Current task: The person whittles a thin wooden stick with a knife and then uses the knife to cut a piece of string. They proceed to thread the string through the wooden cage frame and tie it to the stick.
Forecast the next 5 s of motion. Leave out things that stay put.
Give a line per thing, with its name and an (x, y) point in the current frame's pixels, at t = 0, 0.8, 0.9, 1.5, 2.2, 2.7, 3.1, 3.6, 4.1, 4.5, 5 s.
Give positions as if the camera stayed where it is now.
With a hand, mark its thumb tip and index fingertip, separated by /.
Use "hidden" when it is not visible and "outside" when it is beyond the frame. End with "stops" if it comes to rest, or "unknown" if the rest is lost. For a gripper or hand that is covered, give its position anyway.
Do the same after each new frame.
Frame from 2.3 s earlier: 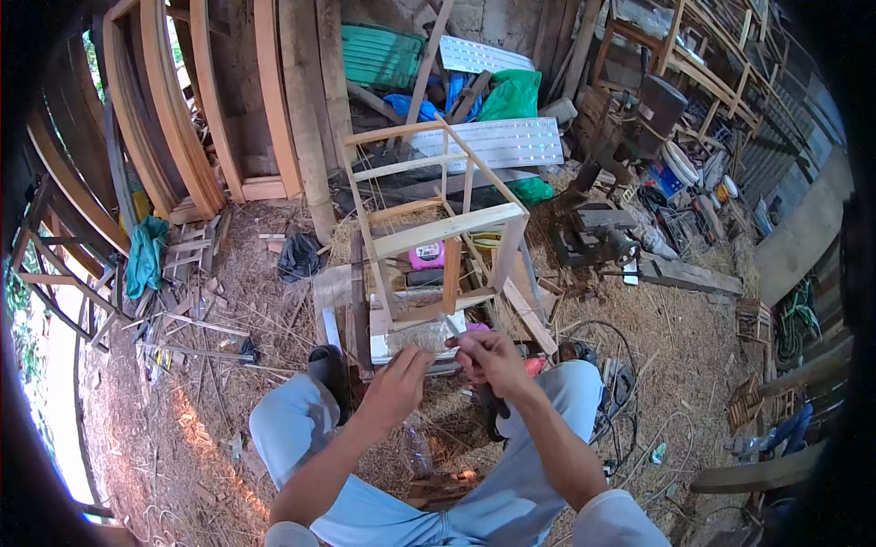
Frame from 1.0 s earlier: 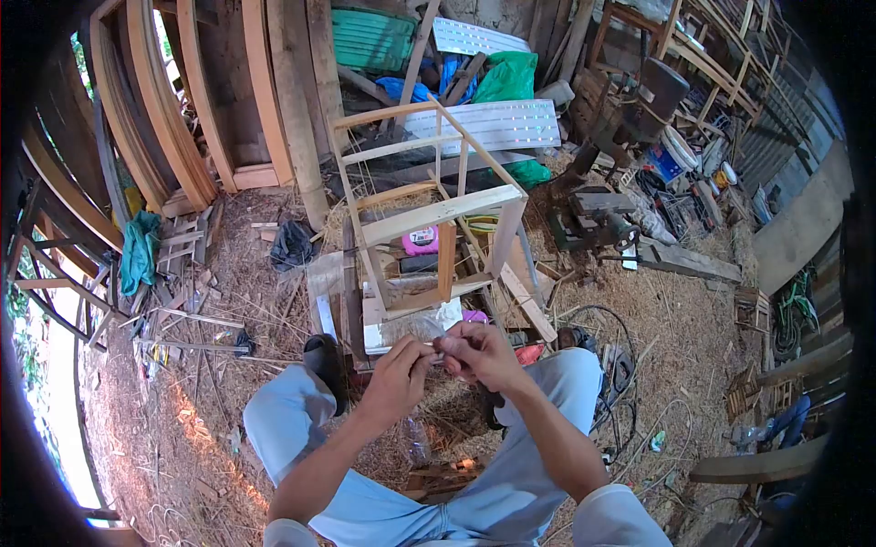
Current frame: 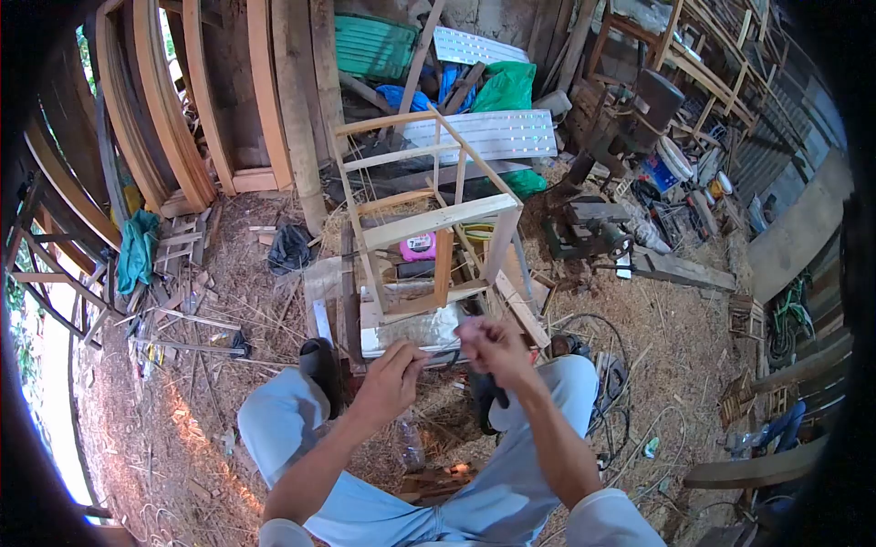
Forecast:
knife with dark handle: (485, 361) (562, 315) (549, 340) (457, 337) (473, 338) (482, 329) (505, 322) (490, 321) (449, 358) (453, 352) (515, 306)
thin wooden stick: (383, 358) (367, 343) (370, 340) (382, 345) (394, 349) (384, 348) (401, 338) (427, 344) (420, 370) stops
left hand: (422, 359)/(422, 355) (366, 338)/(367, 334) (370, 338)/(369, 336) (413, 339)/(413, 331) (405, 358)/(415, 346) (401, 349)/(408, 341) (401, 348)/(402, 341) (430, 350)/(442, 335) (434, 360)/(446, 337) (438, 359)/(451, 336) (431, 362)/(447, 343)
right hand: (465, 325)/(458, 332) (563, 278)/(550, 284) (557, 286)/(539, 291) (455, 325)/(441, 305) (464, 323)/(451, 329) (477, 310)/(460, 316) (509, 295)/(491, 294) (483, 309)/(471, 306) (449, 357)/(448, 346) (451, 356)/(458, 345) (506, 313)/(511, 290)

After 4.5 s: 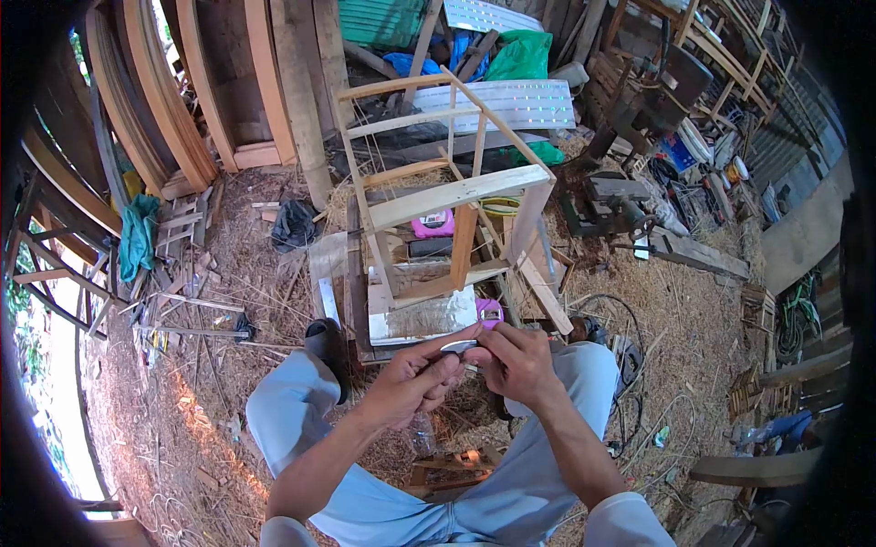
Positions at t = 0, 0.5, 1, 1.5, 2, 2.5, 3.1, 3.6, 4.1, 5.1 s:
knife with dark handle: (474, 346) (542, 294) (554, 322) (552, 396) (533, 375) (515, 340) (500, 312) (525, 336) (486, 329) (492, 320)
thin wooden stick: (441, 365) (442, 365) (425, 340) (443, 360) (462, 377) (443, 357) (434, 326) (411, 326) (426, 333) (424, 327)
left hand: (458, 357)/(471, 328) (449, 361)/(466, 336) (429, 341)/(438, 320) (443, 350)/(456, 336) (469, 395)/(480, 381) (444, 350)/(463, 344) (430, 333)/(441, 326) (415, 323)/(423, 315) (434, 334)/(443, 329) (425, 330)/(429, 324)
right hand: (471, 350)/(479, 338) (532, 301)/(539, 275) (501, 347)/(510, 332) (488, 373)/(507, 364) (469, 392)/(497, 368) (503, 330)/(489, 332) (504, 322)/(493, 311) (501, 328)/(505, 317) (497, 333)/(502, 322) (514, 326)/(518, 314)

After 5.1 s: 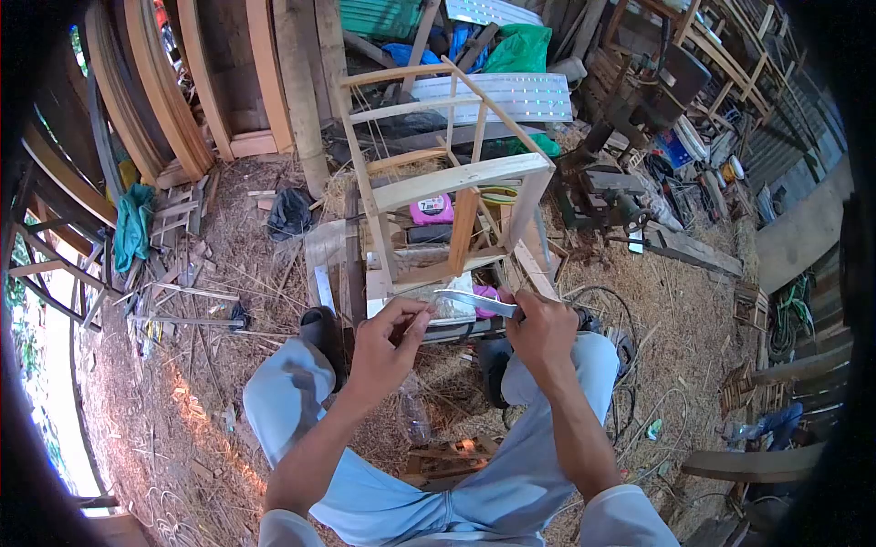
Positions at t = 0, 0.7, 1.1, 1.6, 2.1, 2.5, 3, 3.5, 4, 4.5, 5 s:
knife with dark handle: (490, 305) (544, 308) (568, 273) (471, 338) (499, 322) (464, 347) (487, 319) (465, 324) (458, 338) (463, 343) (481, 327)
thin wooden stick: (424, 310) (436, 324) (455, 344) (457, 353) (472, 359) (468, 355) (464, 351) (452, 333) (462, 351) (472, 357) (468, 358)
left hand: (426, 313)/(429, 308) (432, 329)/(434, 326) (451, 347)/(461, 333) (462, 351)/(468, 329) (482, 365)/(489, 332) (473, 355)/(475, 323) (470, 354)/(476, 322) (456, 331)/(463, 305) (467, 350)/(466, 311) (472, 354)/(477, 356) (471, 358)/(477, 327)
right hand: (512, 312)/(516, 300) (521, 294)/(521, 287) (532, 274)/(524, 275) (480, 330)/(489, 325) (517, 308)/(524, 307) (493, 328)/(497, 321) (513, 303)/(517, 304) (493, 312)/(494, 309) (481, 318)/(486, 318) (487, 317)/(490, 319) (506, 303)/(513, 305)

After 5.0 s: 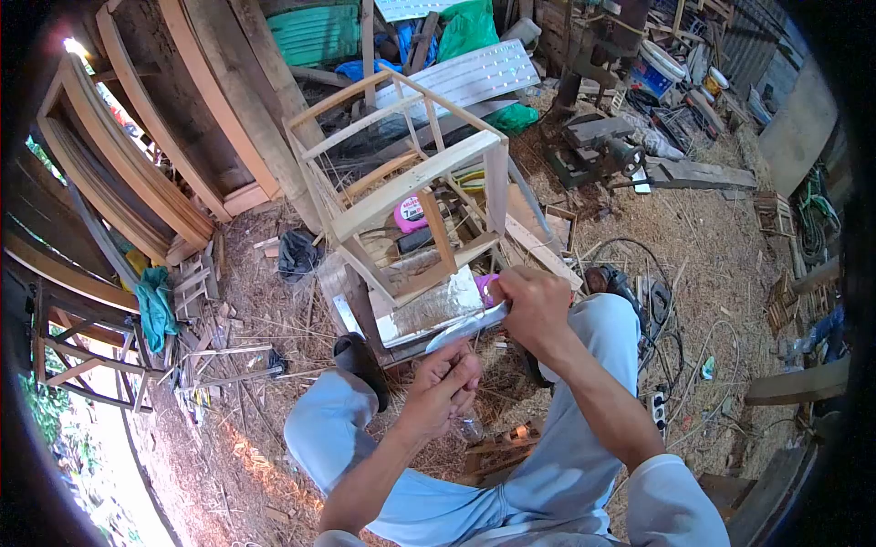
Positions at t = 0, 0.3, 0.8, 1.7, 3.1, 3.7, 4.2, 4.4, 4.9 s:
knife with dark handle: (482, 320) (492, 295) (563, 230) (499, 309) (474, 311) (466, 336) (496, 311) (460, 338) (491, 283)
thin wooden stick: (471, 356) (468, 353) (458, 373) (456, 344) (455, 344) (467, 350) (453, 341) (457, 348) (462, 347)
left hand: (471, 357)/(475, 322) (470, 359)/(470, 315) (462, 377)/(472, 340) (453, 344)/(460, 310) (459, 341)/(462, 311) (470, 347)/(473, 316) (450, 345)/(454, 305) (460, 344)/(460, 304) (458, 345)/(465, 314)
right hand: (502, 290)/(509, 290) (514, 275)/(518, 273) (540, 237)/(541, 239) (490, 288)/(502, 293) (478, 310)/(482, 303) (474, 307)/(480, 301) (499, 288)/(506, 288) (468, 315)/(473, 306) (501, 267)/(503, 264)

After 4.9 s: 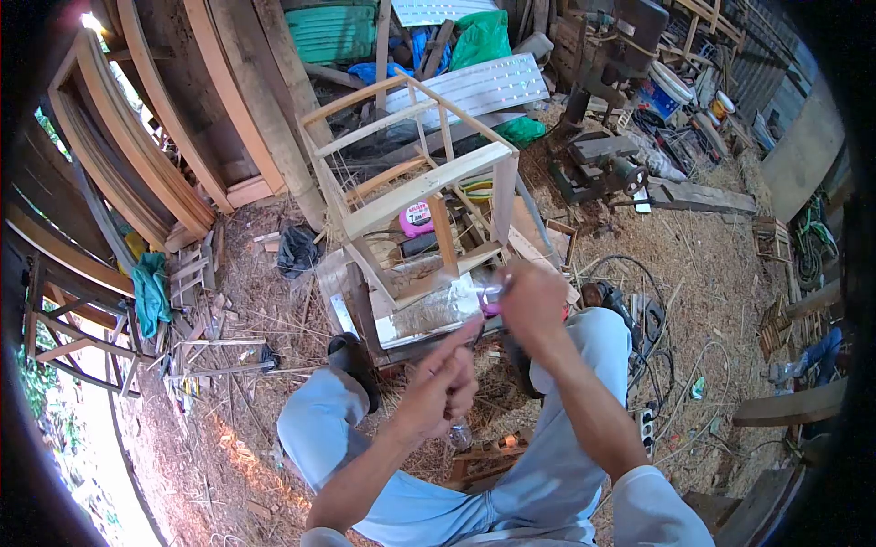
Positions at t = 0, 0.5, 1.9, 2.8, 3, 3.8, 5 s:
knife with dark handle: (493, 291) (459, 341) (487, 331) (524, 254) (541, 275) (480, 338) (510, 257)
thin wooden stick: (461, 351) (455, 352) (461, 352) (463, 362) (452, 348) (468, 356) (416, 289)
left hand: (458, 349)/(466, 320) (456, 342)/(462, 309) (466, 349)/(472, 317) (469, 360)/(482, 328) (458, 344)/(466, 310) (470, 353)/(481, 323) (459, 329)/(454, 316)
right hand: (503, 276)/(505, 273) (469, 327)/(474, 314) (494, 309)/(502, 308) (533, 257)/(539, 262) (524, 274)/(529, 281) (484, 311)/(496, 313) (463, 262)/(457, 267)

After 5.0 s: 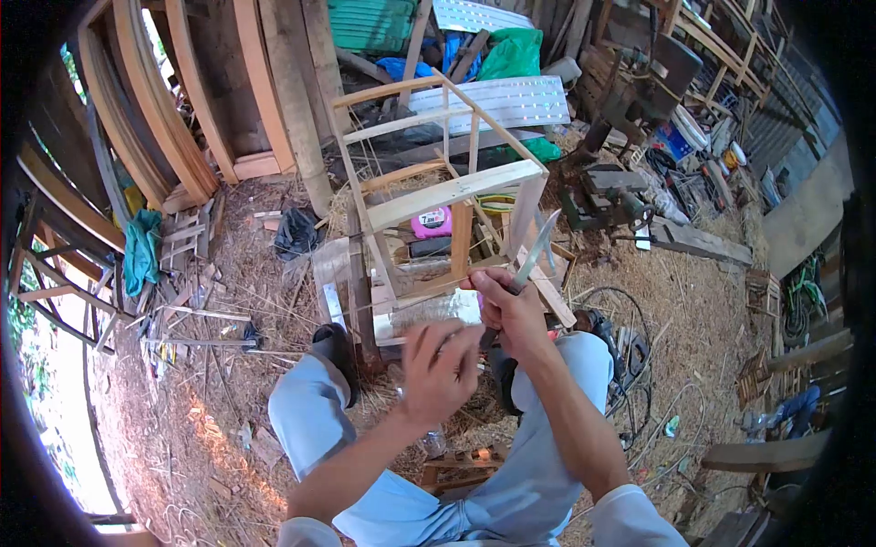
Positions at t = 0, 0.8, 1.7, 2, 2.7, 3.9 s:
thin wooden stick: (427, 291) (416, 248) (411, 249) (411, 250) (410, 254) (410, 265)
left hand: (467, 337)/(466, 324) (422, 240)/(433, 235) (433, 236)/(443, 235) (435, 238)/(442, 235) (429, 237)/(440, 237) (423, 247)/(438, 249)
right hand: (479, 271)/(471, 275) (479, 258)/(476, 238) (472, 262)/(480, 235) (477, 264)/(477, 238) stops

